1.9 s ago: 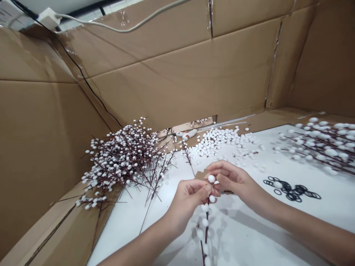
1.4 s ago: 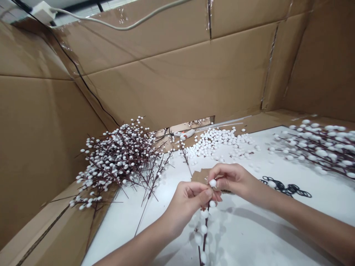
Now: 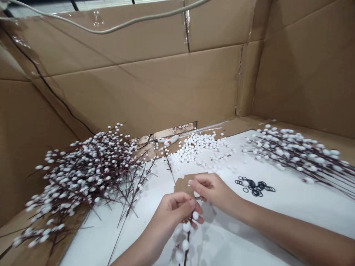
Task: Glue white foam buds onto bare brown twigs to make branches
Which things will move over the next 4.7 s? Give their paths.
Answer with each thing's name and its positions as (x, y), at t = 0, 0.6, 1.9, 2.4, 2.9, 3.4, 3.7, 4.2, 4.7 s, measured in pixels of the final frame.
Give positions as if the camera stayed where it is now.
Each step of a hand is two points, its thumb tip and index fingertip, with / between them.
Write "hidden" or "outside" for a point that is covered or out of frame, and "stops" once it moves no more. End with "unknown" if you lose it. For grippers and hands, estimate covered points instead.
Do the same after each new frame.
brown branch full of white buds: (188, 235) (181, 218) (248, 188) (306, 150) hidden hidden hidden hidden hidden
left hand: (200, 198)/(202, 214) (185, 185)/(187, 193) (169, 175)/(172, 179) (182, 194)/(182, 206) (178, 190)/(178, 218) (183, 195)/(177, 222) (185, 197)/(190, 217) (208, 235)/(201, 244) (195, 222)/(177, 252)
right hand: (188, 181)/(201, 198) (190, 177)/(192, 196) (257, 205)/(248, 201) (315, 148)/(310, 147) (315, 149)/(308, 153) (256, 175)/(249, 175) (218, 166)/(212, 168) (222, 156)/(217, 158) (219, 161)/(213, 164)

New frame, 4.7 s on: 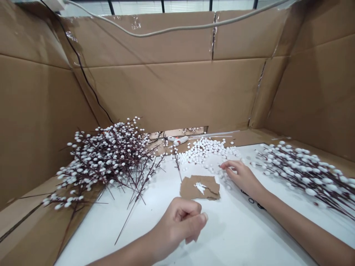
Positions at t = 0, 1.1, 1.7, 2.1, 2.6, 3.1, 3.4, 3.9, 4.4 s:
left hand: (207, 213)/(187, 236) (198, 203)/(195, 211) (202, 197)/(208, 210) (204, 198)/(209, 210) (208, 201)/(206, 202) (207, 201)/(203, 211) (208, 203)/(205, 213) (213, 204)/(202, 213) (213, 203)/(202, 213)
right hand: (227, 167)/(220, 169) (221, 173)/(215, 178) (206, 201)/(195, 202) (205, 202)/(194, 201) (212, 192)/(205, 189) (205, 196)/(208, 204) (207, 198)/(210, 208) (208, 205)/(215, 213) (207, 201)/(219, 218)

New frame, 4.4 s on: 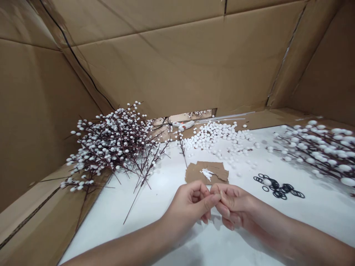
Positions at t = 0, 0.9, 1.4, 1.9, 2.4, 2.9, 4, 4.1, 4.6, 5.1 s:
left hand: (221, 194)/(208, 203) (215, 191)/(206, 202) (216, 191)/(205, 203) (214, 191)/(205, 203) (216, 194)/(205, 204) (216, 194)/(206, 203) (209, 188)/(198, 198) (213, 198)/(201, 206) (215, 203)/(199, 222) (209, 196)/(204, 205)
right hand: (214, 192)/(228, 210) (212, 190)/(213, 202) (212, 190)/(218, 202) (212, 189)/(214, 201) (213, 192)/(221, 205) (213, 188)/(221, 199) (215, 177)/(222, 189) (217, 175)/(227, 192) (223, 169)/(245, 192) (221, 184)/(227, 193)

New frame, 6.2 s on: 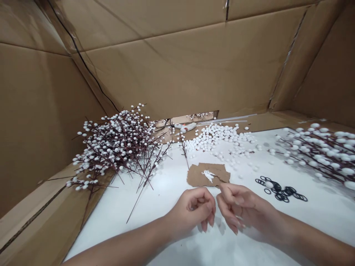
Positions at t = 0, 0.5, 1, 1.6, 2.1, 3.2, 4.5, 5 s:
left hand: (217, 201)/(212, 212) (214, 198)/(210, 210) (213, 199)/(204, 211) (216, 204)/(204, 216) (216, 214)/(199, 236) (219, 217)/(203, 232) (225, 223)/(209, 233) (226, 222)/(202, 227)
right hand: (232, 198)/(240, 206) (216, 191)/(213, 192) (216, 193)/(225, 208) (216, 228)/(228, 246) (223, 237)/(232, 255) (225, 151)/(217, 149) (249, 130)/(251, 135) (250, 151)/(243, 151)

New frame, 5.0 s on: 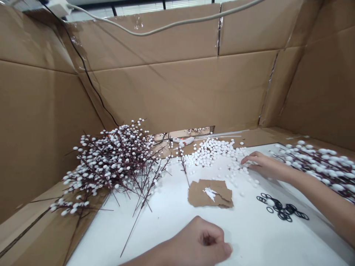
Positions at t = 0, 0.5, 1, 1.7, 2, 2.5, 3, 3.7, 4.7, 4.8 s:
brown twig with a few white buds: (184, 163) (184, 163) (184, 163) (184, 163) (184, 163) (184, 163) (184, 163) (188, 160) (190, 153) (189, 154)
narrow cardboard glue strip: (224, 197) (224, 197) (224, 197) (224, 197) (224, 197) (224, 197) (224, 197) (224, 197) (224, 189) (225, 191)
handful of white foam buds: hidden (246, 165) (248, 155) (244, 159) (241, 162) (238, 170) (239, 174) hidden hidden hidden
left hand: (235, 249)/(210, 257) (234, 247)/(212, 260) (232, 247)/(212, 259) (228, 231)/(211, 255) (218, 212)/(217, 224) (213, 186)/(217, 191) (199, 184)/(201, 189) (191, 176)/(186, 178) (188, 179)/(186, 189) (187, 179)/(185, 190)
right hand: (248, 167)/(242, 166) (243, 167)/(243, 166) (246, 151)/(241, 147) (242, 153)/(242, 153) (238, 154)/(238, 158) (231, 160)/(230, 163) (229, 165)/(232, 168) (223, 180)/(242, 186) (224, 180)/(238, 188) (224, 182)/(239, 189)

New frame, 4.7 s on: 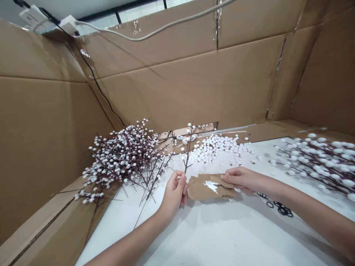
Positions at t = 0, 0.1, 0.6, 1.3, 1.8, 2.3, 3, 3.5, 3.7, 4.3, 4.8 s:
brown twig with a few white buds: (188, 150) (187, 150) (180, 147) (200, 155) (203, 156) (207, 157) (204, 156) (211, 161) (208, 159) stops
narrow cardboard glue strip: (222, 184) (223, 186) (222, 187) (214, 175) (213, 180) (213, 180) (216, 173) (222, 166) stops
cardboard pad with white glue: (211, 188) (212, 190) (211, 193) (210, 197) stops
left hand: (185, 174)/(185, 184) (184, 174)/(184, 184) (180, 174)/(180, 184) (188, 181)/(188, 190) (189, 182)/(188, 189) (191, 184)/(190, 191) (189, 181)/(189, 191) (191, 181)/(190, 192) (191, 178)/(190, 191) stops
right hand: (220, 175)/(235, 183) (219, 177)/(236, 184) (218, 179)/(237, 185) (213, 176)/(227, 184) (213, 180)/(230, 191) (213, 179)/(229, 190) (217, 174)/(232, 183) (223, 165)/(235, 175) stops

